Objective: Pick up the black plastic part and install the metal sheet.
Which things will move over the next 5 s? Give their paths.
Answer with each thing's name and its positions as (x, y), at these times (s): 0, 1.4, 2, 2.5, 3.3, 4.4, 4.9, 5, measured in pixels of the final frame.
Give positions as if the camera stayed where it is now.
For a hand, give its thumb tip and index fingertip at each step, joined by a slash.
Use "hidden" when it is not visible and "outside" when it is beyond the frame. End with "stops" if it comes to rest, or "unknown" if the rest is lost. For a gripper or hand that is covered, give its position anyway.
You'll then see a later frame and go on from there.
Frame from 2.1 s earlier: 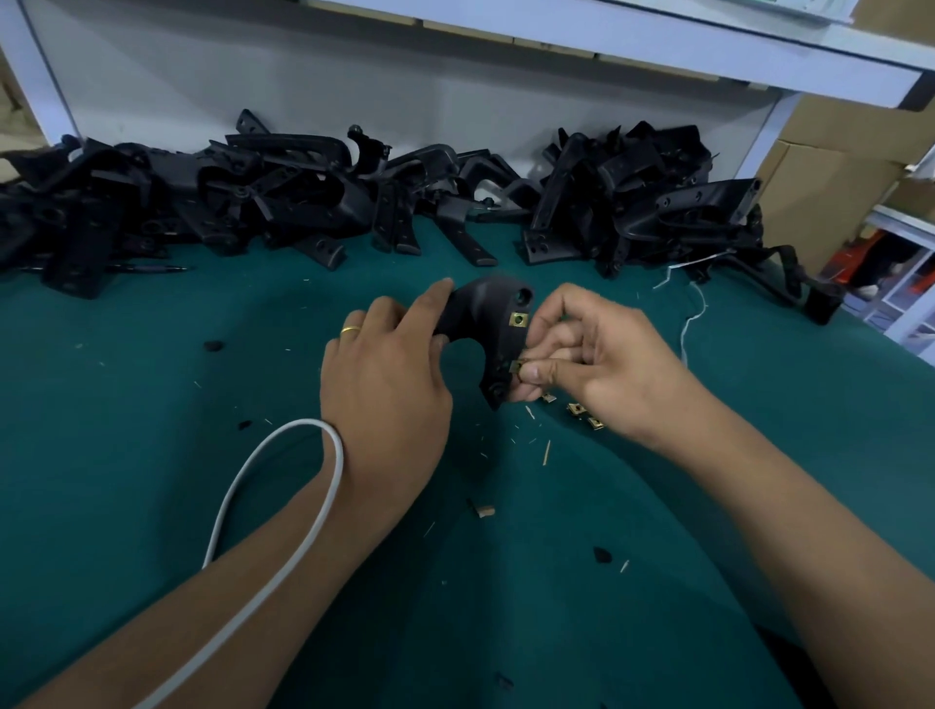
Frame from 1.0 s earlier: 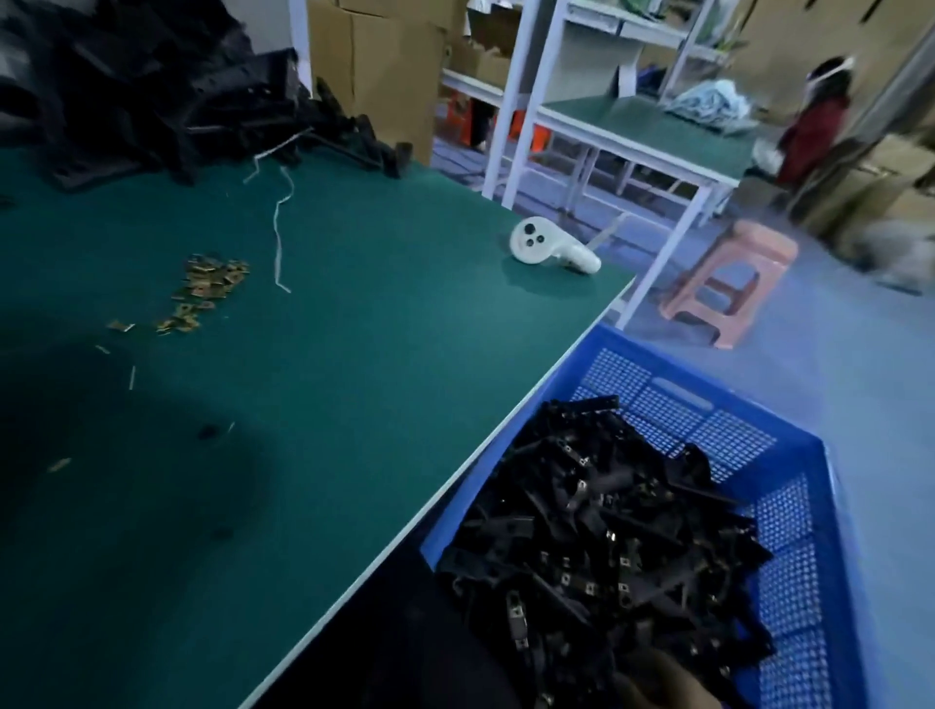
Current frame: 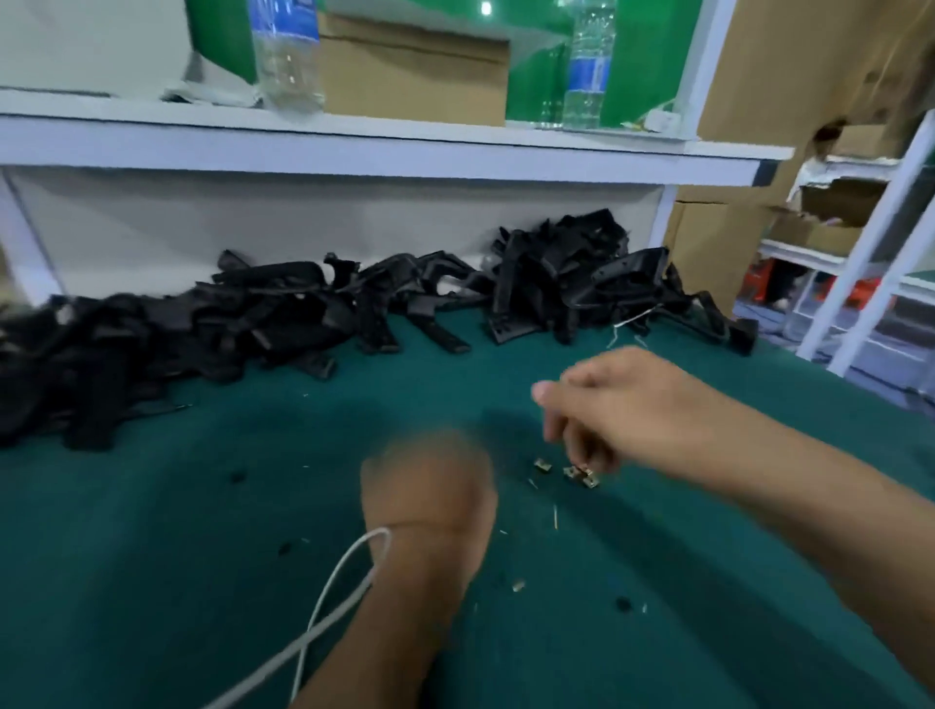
black plastic bracket: hidden (479, 422) (485, 444) (487, 449) (513, 464) stops
small brass metal clip: hidden hidden (542, 464) (547, 456) (539, 434) (535, 446) stops
left hand: (464, 437)/(455, 471) (477, 413)/(437, 376) (436, 487)/(460, 433) (454, 467)/(460, 443) (505, 459)/(481, 457) stops
right hand: (542, 423)/(555, 461) (522, 453)/(496, 417) (555, 460)/(551, 451) (548, 458)/(555, 455) (547, 436)/(544, 425) (536, 436)/(542, 446) (534, 434)/(542, 439) (531, 432)/(540, 437)

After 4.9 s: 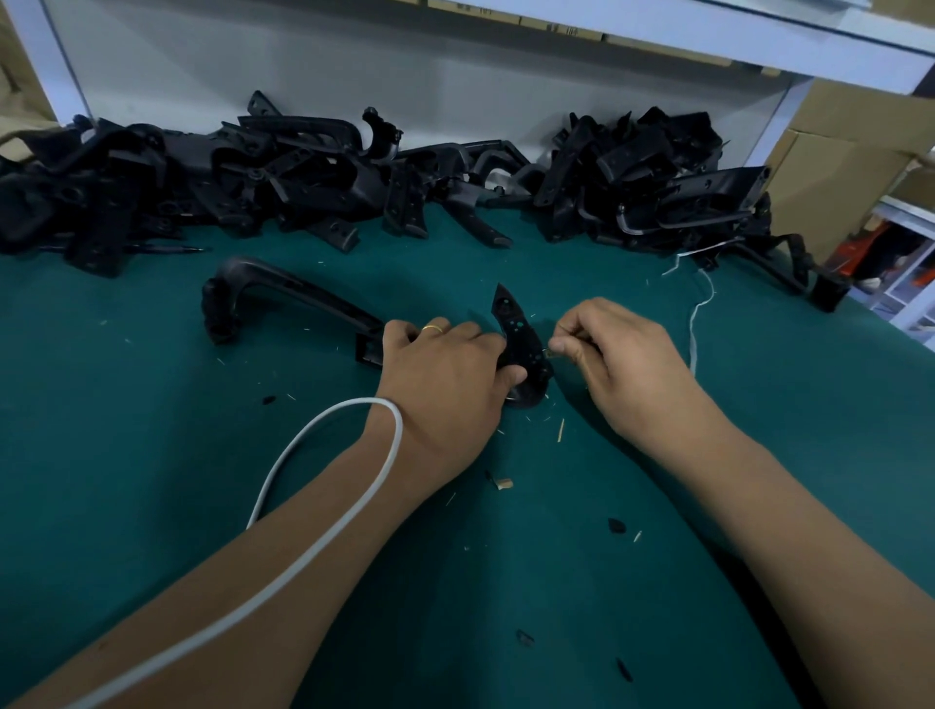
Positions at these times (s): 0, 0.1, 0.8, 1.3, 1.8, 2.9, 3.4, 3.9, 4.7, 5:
small brass metal clip: (549, 351) (550, 351) (545, 355) (540, 354) (537, 360) (528, 351) (528, 350) (531, 351) (550, 363) (550, 365)
small brass metal clip: hidden hidden hidden hidden hidden (597, 391) (572, 353) (580, 339) (565, 325) (563, 323)
left hand: (518, 357)/(491, 359) (518, 357)/(491, 359) (516, 358)/(485, 373) (517, 359)/(490, 369) (516, 357)/(488, 375) (503, 349)/(477, 367) (505, 350)/(479, 370) (505, 353)/(479, 370) (524, 363)/(499, 377) (522, 363)/(501, 377)
right hand: (558, 340)/(565, 347) (554, 338)/(564, 345) (554, 342)/(560, 348) (545, 343)/(554, 344) (543, 357)/(549, 357) (597, 400)/(598, 390) (574, 362)/(577, 352) (579, 353)/(580, 331) (570, 332)/(565, 312) (573, 326)/(564, 322)

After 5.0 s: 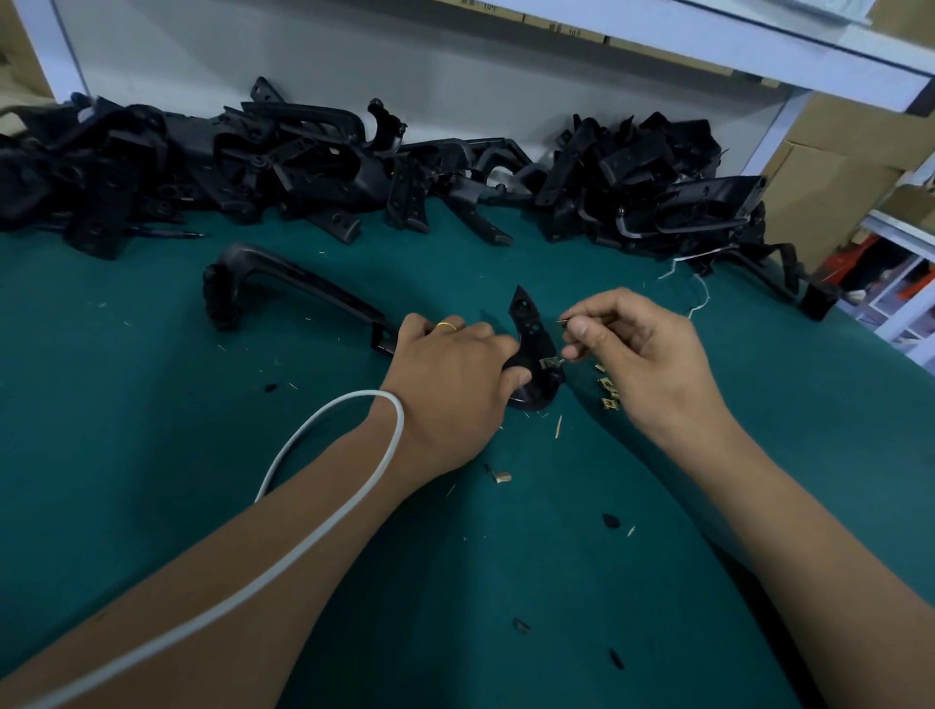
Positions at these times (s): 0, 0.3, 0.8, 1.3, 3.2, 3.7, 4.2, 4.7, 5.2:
black plastic bracket: (280, 270) (280, 270) (280, 270) (280, 270) (280, 270) (345, 289) (412, 309) (414, 293) (528, 378)
left hand: (523, 359)/(501, 372) (526, 364)/(502, 373) (528, 367)/(505, 370) (527, 367)/(505, 372) (481, 314)/(469, 289) (448, 424)/(425, 401) (512, 399)/(518, 389) (455, 373)/(455, 306) (452, 382)/(504, 335)

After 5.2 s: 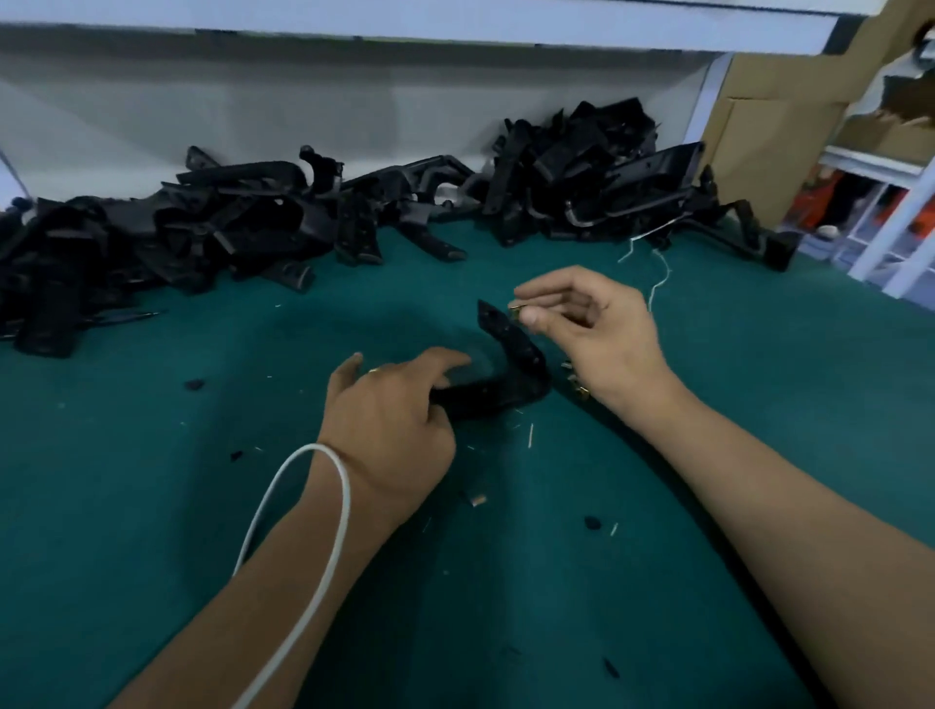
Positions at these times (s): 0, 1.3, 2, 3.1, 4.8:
small brass metal clip: (516, 310) (481, 343) (474, 341) stops
small brass metal clip: hidden hidden (571, 371) (515, 356) (496, 367)
left hand: (416, 412)/(460, 355) (467, 385)/(459, 399) (463, 379)/(454, 393) stops
right hand: (525, 318)/(524, 299) (481, 351)/(490, 325) (568, 372)/(565, 359) (521, 353)/(521, 360) (495, 365)/(507, 368)

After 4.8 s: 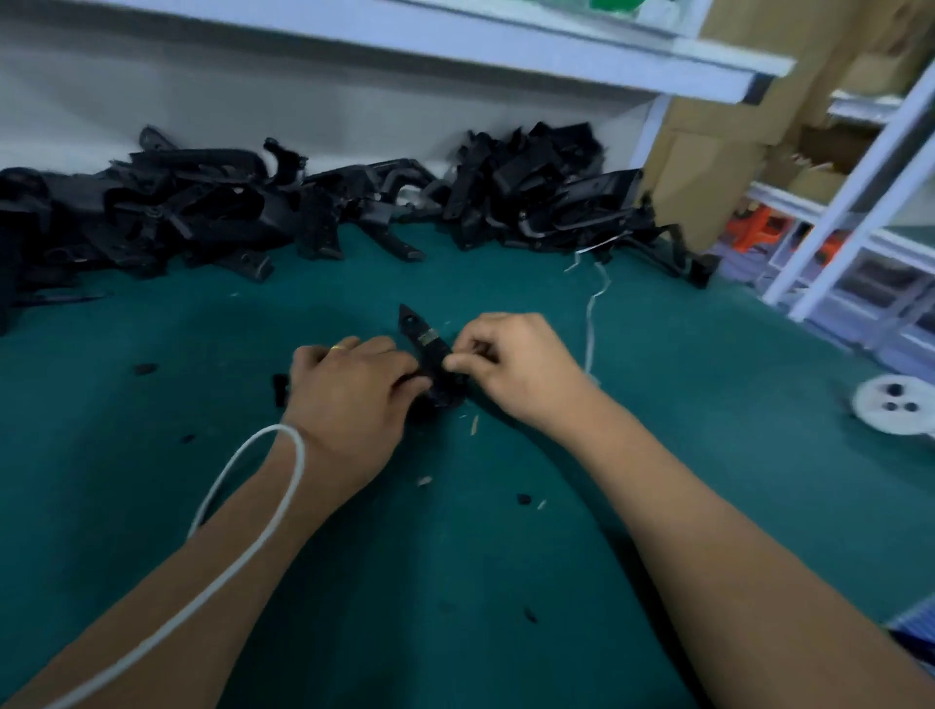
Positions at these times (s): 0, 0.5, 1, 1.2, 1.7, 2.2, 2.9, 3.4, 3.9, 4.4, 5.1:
black plastic bracket: (437, 380) outside hidden hidden hidden hidden hidden hidden hidden hidden hidden
black plastic bracket: hidden hidden hidden hidden (575, 225) (561, 226) (455, 352) (428, 353) stops
small brass metal clip: (427, 336) outside hidden hidden hidden hidden hidden hidden hidden hidden hidden
small brass metal clip: hidden hidden hidden hidden hidden hidden hidden hidden (514, 381) (486, 352) (470, 331)
left hand: (416, 365)/(404, 383) (386, 355)/(404, 334) (427, 374)/(426, 385) (419, 368)/(430, 394) (422, 363)/(419, 381) (412, 366)/(401, 388) (441, 356)/(437, 316) (378, 359)/(387, 325) (367, 364)/(392, 316) (365, 364)/(387, 321) (366, 367)/(383, 327)
right hand: (446, 358)/(458, 362) outside outside (837, 561)/(821, 570) (586, 281)/(582, 288) (547, 252)/(553, 230) (462, 338)/(444, 334) (530, 337)/(521, 342) (509, 378)/(515, 374) (491, 347)/(496, 343) (481, 330)/(474, 338)

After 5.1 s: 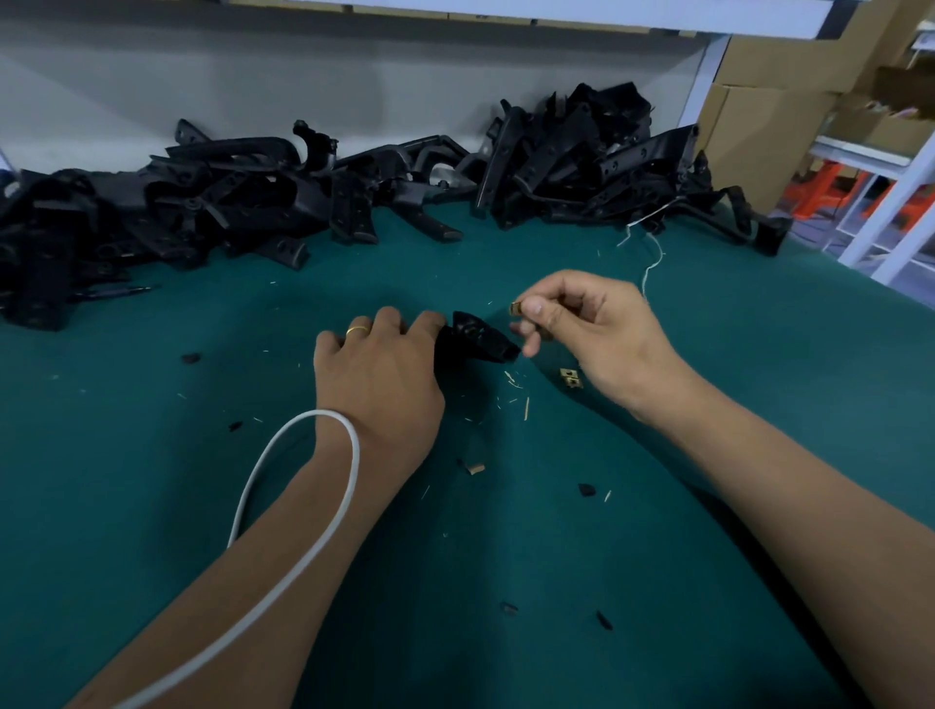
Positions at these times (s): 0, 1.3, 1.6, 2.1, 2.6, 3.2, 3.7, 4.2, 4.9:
small brass metal clip: (517, 308) (485, 326) (482, 324) (480, 325) (480, 323) (480, 328) (480, 327) (484, 335) (476, 314)
small brass metal clip: hidden hidden hidden (568, 372) (532, 306) (506, 331) (509, 329) (514, 339) (503, 321)
left hand: (407, 351)/(423, 308) (405, 350)/(431, 303) (403, 347)/(431, 289) (403, 346)/(427, 291) (405, 344)/(428, 295) (405, 352)/(435, 305) (407, 352)/(435, 306) (409, 349)/(440, 298) (406, 345)/(430, 291)
right hand: (529, 307)/(522, 316) (494, 321)/(489, 323) (522, 308)/(503, 295) (565, 389)/(564, 370) (544, 313)/(524, 298) (517, 340)/(515, 329) (521, 331)/(519, 321) (520, 340)/(519, 331) (510, 327)/(511, 313)

